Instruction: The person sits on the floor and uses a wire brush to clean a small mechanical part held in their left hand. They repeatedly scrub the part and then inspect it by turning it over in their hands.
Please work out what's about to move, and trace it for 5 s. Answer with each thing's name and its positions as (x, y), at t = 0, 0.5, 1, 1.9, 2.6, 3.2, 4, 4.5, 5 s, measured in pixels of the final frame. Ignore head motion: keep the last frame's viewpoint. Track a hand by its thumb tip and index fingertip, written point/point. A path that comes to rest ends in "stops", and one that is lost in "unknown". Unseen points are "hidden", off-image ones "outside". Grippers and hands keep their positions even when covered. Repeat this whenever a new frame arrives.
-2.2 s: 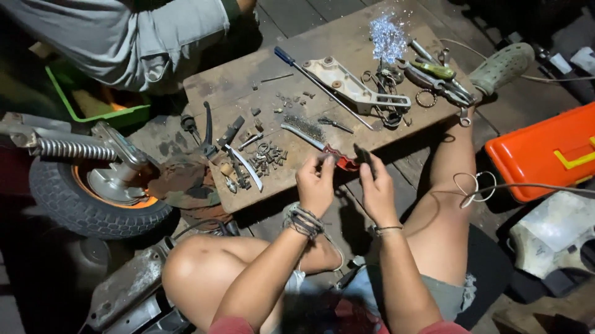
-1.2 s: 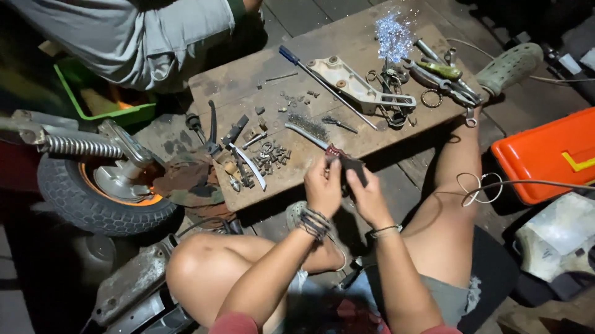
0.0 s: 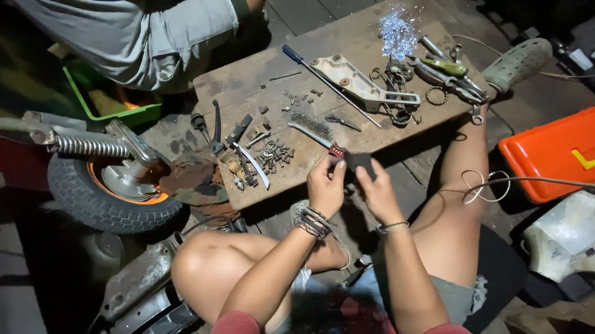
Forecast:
dark folded sandpaper: (360, 163) (372, 160) (380, 159) (360, 165) (368, 160) (358, 163) (353, 167) (370, 160) (377, 161)
right hand: (359, 169)/(356, 165) (369, 168)/(368, 165) (375, 167)/(373, 169) (357, 171)/(357, 178) (364, 167)/(362, 173) (361, 170)/(355, 166) (353, 175)/(351, 164) (368, 169)/(373, 155) (374, 169)/(374, 168)

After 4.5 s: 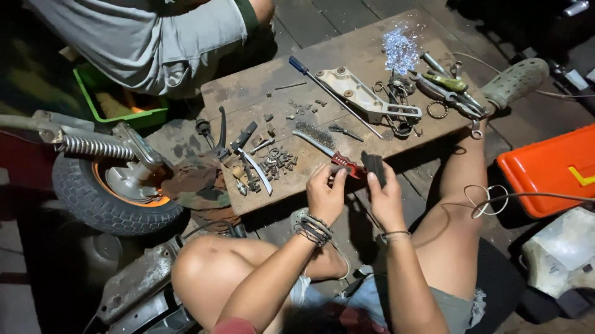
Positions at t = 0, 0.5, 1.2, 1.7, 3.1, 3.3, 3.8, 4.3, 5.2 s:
dark folded sandpaper: (374, 167) (380, 168) (366, 168) (376, 167) (355, 172) (367, 169) (366, 169) (353, 176) (355, 169)
left hand: (343, 169)/(343, 177) (346, 168)/(347, 169) (343, 170)/(346, 172) (346, 170)/(351, 174) (338, 164)/(341, 169) (338, 164)/(342, 167) (335, 165)/(338, 169) (341, 168)/(340, 174) (333, 164)/(335, 166)
right hand: (371, 175)/(377, 162) (378, 176)/(377, 175) (367, 175)/(374, 162) (380, 175)/(378, 168) (370, 176)/(360, 164) (374, 173)/(374, 164) (370, 178)/(366, 167) (355, 182)/(350, 174) (359, 180)/(353, 173)

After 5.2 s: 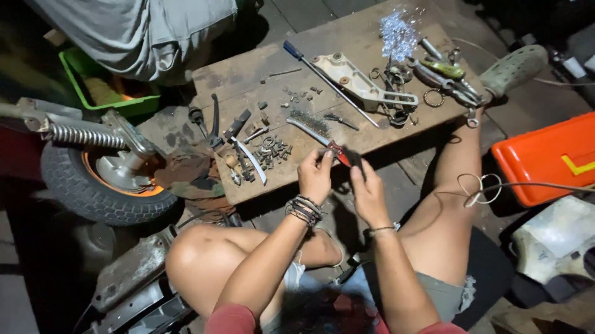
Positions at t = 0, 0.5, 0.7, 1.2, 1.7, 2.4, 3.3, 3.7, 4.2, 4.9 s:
small cylindrical metal part: (323, 152) (326, 151) (314, 145) (312, 144) (322, 149) (317, 147) (326, 149) (325, 146) (326, 144) (326, 150)
dark folded sandpaper: (352, 159) (349, 155) (359, 138) (334, 145) (337, 142) (333, 143) (346, 145) stops
left hand: (330, 153)/(332, 156) (333, 154)/(336, 157) (319, 146)/(324, 149) (319, 142)/(321, 149) (328, 150)/(331, 154) (323, 148)/(326, 151) (334, 157)/(333, 152) (334, 153)/(332, 146) (337, 149)/(334, 141) (338, 154)/(333, 149)
right hand: (356, 170)/(350, 163) (354, 166)/(356, 151) (376, 148)/(355, 155) (335, 156)/(338, 150) (339, 154)/(341, 145) (334, 159)/(334, 147) (347, 162)/(352, 145) stops

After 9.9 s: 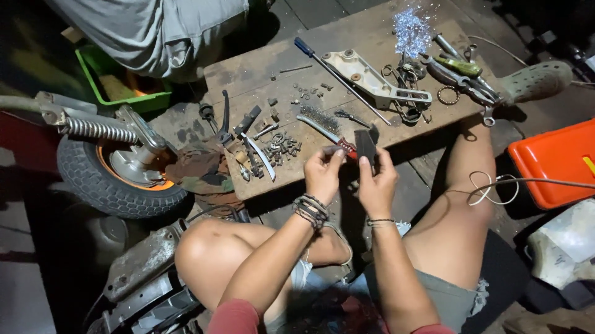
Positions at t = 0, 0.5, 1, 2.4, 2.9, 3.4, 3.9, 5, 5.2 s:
small cylindrical metal part: (332, 149) (276, 117) (266, 123) (279, 121) (280, 121) (292, 123) (296, 126) (335, 147) (337, 148)
dark folded sandpaper: (366, 146) (379, 128) (351, 125) (348, 123) (350, 130) stops
small thin dark metal tool: (352, 118) (352, 118) (352, 118) (352, 118) (352, 118) (350, 118) (349, 119) (371, 155) (368, 156)
left hand: (341, 152)/(339, 149) (285, 115)/(283, 118) (273, 121)/(271, 121) (286, 121)/(285, 119) (293, 124)/(287, 116) (304, 126)/(299, 119) (305, 129)/(302, 122) (345, 152)/(342, 146) (345, 154)/(344, 149)
right hand: (365, 160)/(367, 148) (379, 146)/(377, 139) (362, 138)/(367, 127) (346, 142)/(354, 134) (364, 122)/(369, 112) (362, 127)/(367, 120) (359, 126)/(366, 119) (380, 157)/(384, 153) (370, 159)/(372, 155)

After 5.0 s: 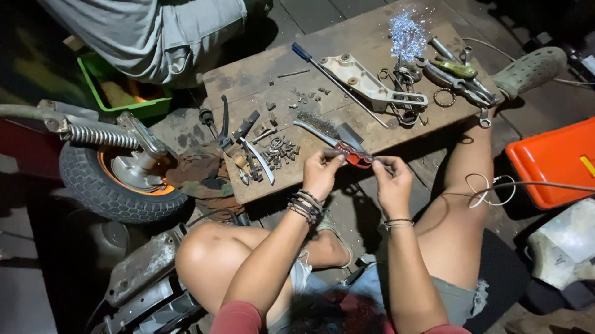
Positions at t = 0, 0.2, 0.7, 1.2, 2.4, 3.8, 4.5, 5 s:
small cylindrical metal part: (332, 153) (334, 154) (327, 149) (338, 154) (336, 156) (336, 152) (339, 154) (318, 141)
small thin dark metal tool: (368, 160) (364, 161) (368, 160) (369, 165) (366, 164) (365, 160) (378, 150) (349, 152)
left hand: (341, 158)/(339, 152) (342, 159)/(341, 154) (335, 154)/(333, 149) (346, 163)/(346, 156) (344, 163)/(342, 156) (342, 160)/(342, 154) (346, 164)/(347, 157) (331, 148)/(325, 142)
right hand: (376, 162)/(380, 158) (367, 164)/(368, 160) (376, 166)/(379, 161) (372, 169)/(374, 164) (372, 168)/(371, 167) (376, 165)/(374, 166) (381, 162)/(371, 169) (360, 170)/(358, 160)

